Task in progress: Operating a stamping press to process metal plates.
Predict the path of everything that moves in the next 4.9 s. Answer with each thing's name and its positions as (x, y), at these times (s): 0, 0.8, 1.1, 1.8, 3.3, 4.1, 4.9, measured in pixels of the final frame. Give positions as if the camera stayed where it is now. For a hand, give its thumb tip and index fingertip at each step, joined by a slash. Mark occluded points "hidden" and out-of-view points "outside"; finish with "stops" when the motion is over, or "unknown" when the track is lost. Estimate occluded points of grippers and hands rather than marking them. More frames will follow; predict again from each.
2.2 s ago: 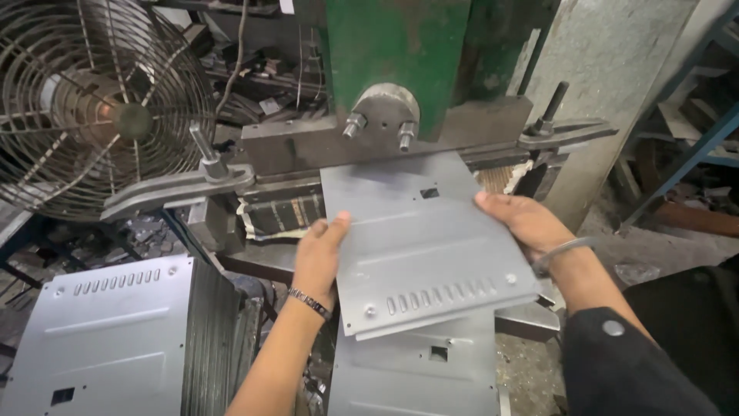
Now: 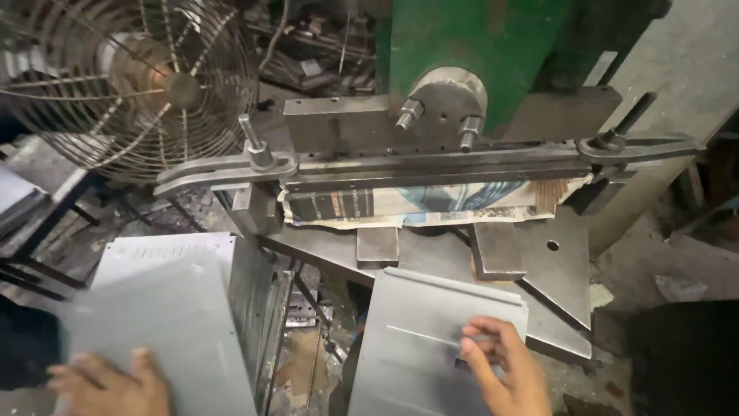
grey vented metal plate: (436, 352) (444, 368) stops
grey vented metal plate: (156, 352) (212, 341) (256, 354) (109, 372) (170, 341) (172, 311) (178, 321)
grey vented metal plate: hidden (128, 334) (128, 334) (128, 334) (494, 259) (493, 254) (481, 240)
left hand: (149, 354)/(94, 363) (206, 323)/(146, 321) (244, 322)/(201, 311) (131, 342)/(96, 329) (218, 287)/(176, 275) (234, 251)/(195, 236) (405, 221)/(419, 224)
right hand: (469, 343)/(476, 322) (366, 375)/(364, 354) (294, 368)/(292, 344) (348, 343)/(343, 317) (562, 258)/(542, 258) (561, 250)/(540, 250) (533, 219)/(519, 227)

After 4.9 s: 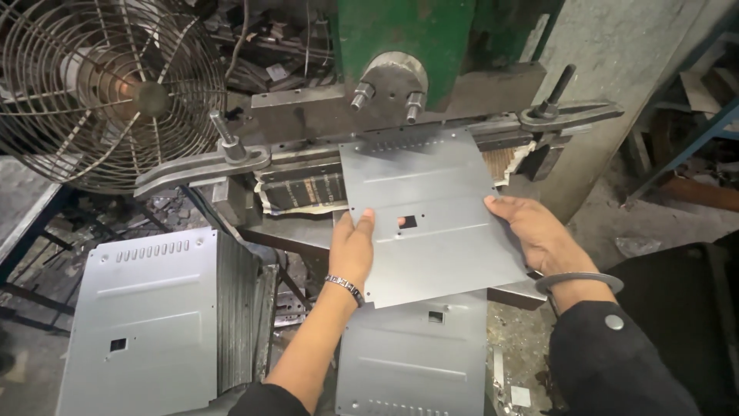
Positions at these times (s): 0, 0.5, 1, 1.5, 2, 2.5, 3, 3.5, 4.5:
grey vented metal plate: (427, 216) (433, 215) (440, 247) (420, 289) (421, 215) (425, 213) (431, 213) (416, 338) (416, 351)
left hand: (369, 209)/(383, 212) (369, 209)/(377, 208) (394, 321)/(394, 297) (344, 242)/(289, 209) (356, 195)/(362, 194) (362, 191)/(369, 192) (364, 201)/(361, 198) (355, 353)/(331, 329) (367, 302)/(361, 295)
right hand: (489, 199)/(478, 207) (490, 198)/(480, 205) (435, 211)/(448, 167) (445, 250)/(441, 246) (462, 183)/(458, 193) (466, 180)/(464, 189) (473, 186)/(465, 190) (463, 364)/(497, 351) (475, 333)/(474, 328)

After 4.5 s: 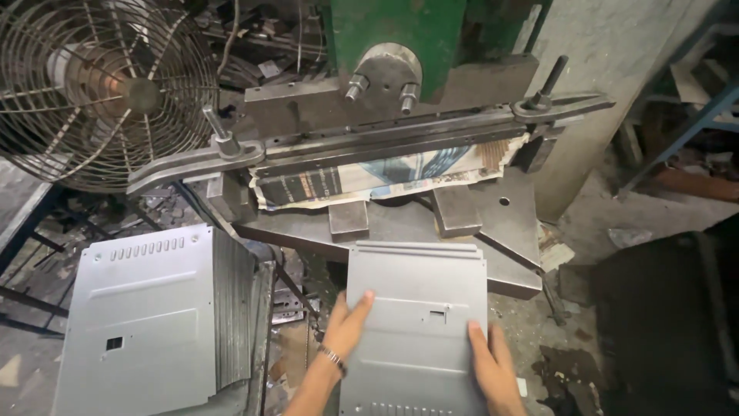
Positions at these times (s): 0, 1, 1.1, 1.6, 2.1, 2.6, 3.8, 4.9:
grey vented metal plate: (143, 321) (130, 360) (120, 389) (330, 290) (424, 210) (422, 206) (402, 289) (425, 205)
grey vented metal plate: (416, 333) (441, 327) stops
left hand: (366, 295)/(360, 288) (82, 359)/(38, 366) (81, 390)/(45, 389) (240, 315)/(251, 293) (360, 200)/(369, 204) (359, 194)/(365, 201) (356, 250)/(366, 229) (362, 195)/(365, 195)
right hand: (473, 322)/(472, 318) (543, 312)/(545, 306) (534, 307)/(537, 300) (431, 257)/(403, 267) (477, 192)/(469, 199) (474, 185)/(470, 194) (416, 265)/(407, 228) (472, 174)/(465, 178)

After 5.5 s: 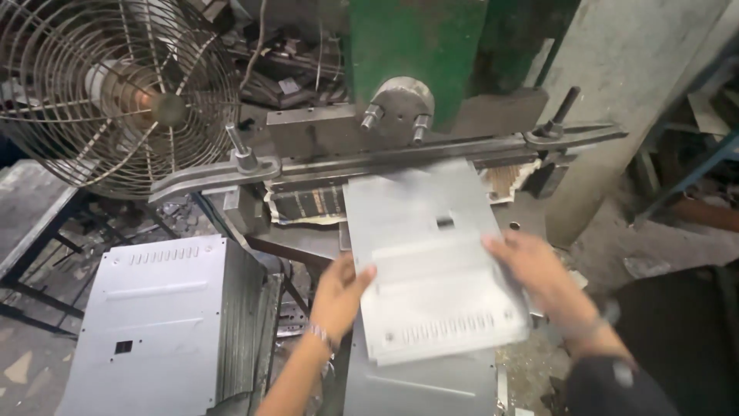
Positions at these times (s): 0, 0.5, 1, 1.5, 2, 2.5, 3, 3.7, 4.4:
grey vented metal plate: (432, 261) (430, 355) stops
grey vented metal plate: (152, 327) (152, 327) (152, 327) (151, 332) (226, 325) (424, 223) (427, 224) (419, 269) (427, 229)
left hand: (373, 271)/(361, 253) (552, 399)/(509, 338) (375, 356)/(383, 333) (102, 353)/(36, 374) (172, 378)/(174, 363) (371, 221)/(379, 227) (371, 220)/(379, 223) (395, 327)/(390, 301) (368, 216)/(366, 217)
right hand: (485, 244)/(484, 244) (531, 187)/(537, 196) (651, 183)/(645, 184) (465, 260)/(456, 269) (409, 281)/(391, 290) (480, 202)/(475, 212) (478, 200)/(473, 211) (410, 250)/(405, 188) (471, 191)/(461, 200)

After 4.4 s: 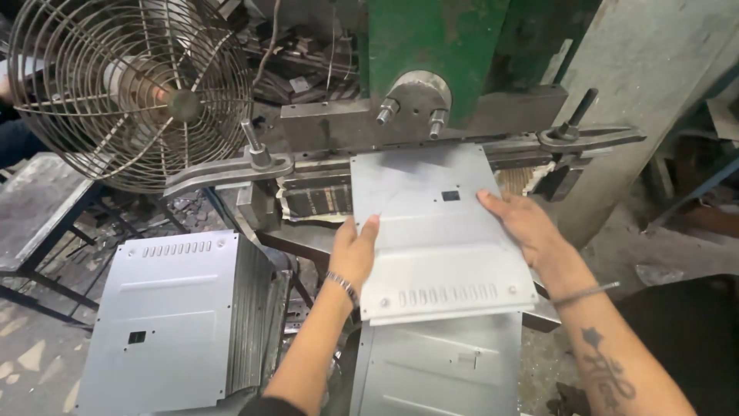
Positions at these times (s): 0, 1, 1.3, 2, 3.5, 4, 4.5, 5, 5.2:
grey vented metal plate: (439, 233) (448, 229) (441, 237) (425, 345) (417, 345) stops
grey vented metal plate: (162, 321) (162, 321) (162, 321) (162, 321) hidden (431, 233) (432, 232) (431, 239) (435, 292)
left hand: (376, 219)/(374, 220) (381, 213)/(380, 213) (367, 231)/(363, 219) (363, 320)/(348, 310) unknown
right hand: (480, 196)/(470, 205) (480, 189)/(475, 200) (488, 202)/(490, 211) (474, 341)/(488, 339) (445, 309)/(427, 304) (491, 234)/(484, 238) (491, 233)/(483, 238) (477, 230)/(502, 195) (427, 273)/(419, 212)

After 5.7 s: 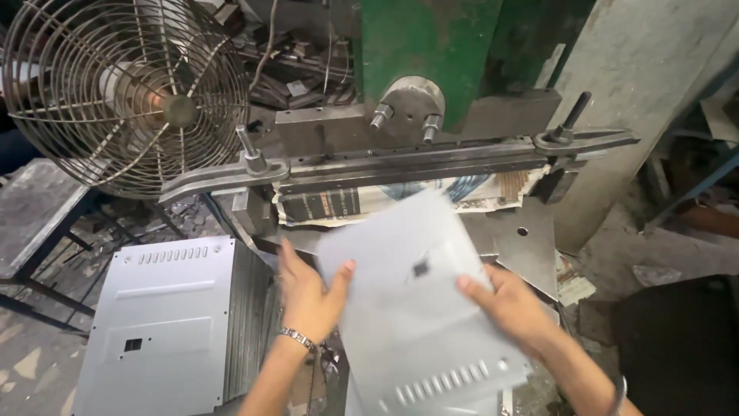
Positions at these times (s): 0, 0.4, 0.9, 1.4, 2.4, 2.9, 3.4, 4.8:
grey vented metal plate: (421, 303) (438, 237) (440, 237) (435, 237) (422, 356) stops
grey vented metal plate: (159, 327) (159, 327) (159, 327) (159, 327) (159, 327) (224, 338) (265, 345) (434, 237)
left hand: (348, 262)/(298, 235) (380, 239)/(384, 233) (381, 239)/(384, 232) (380, 246)/(375, 235) (331, 316)/(315, 300) unknown
right hand: (454, 285)/(445, 283) (481, 211)/(472, 218) (482, 213)/(473, 220) (489, 214)/(488, 214) (492, 369)/(529, 363) unknown

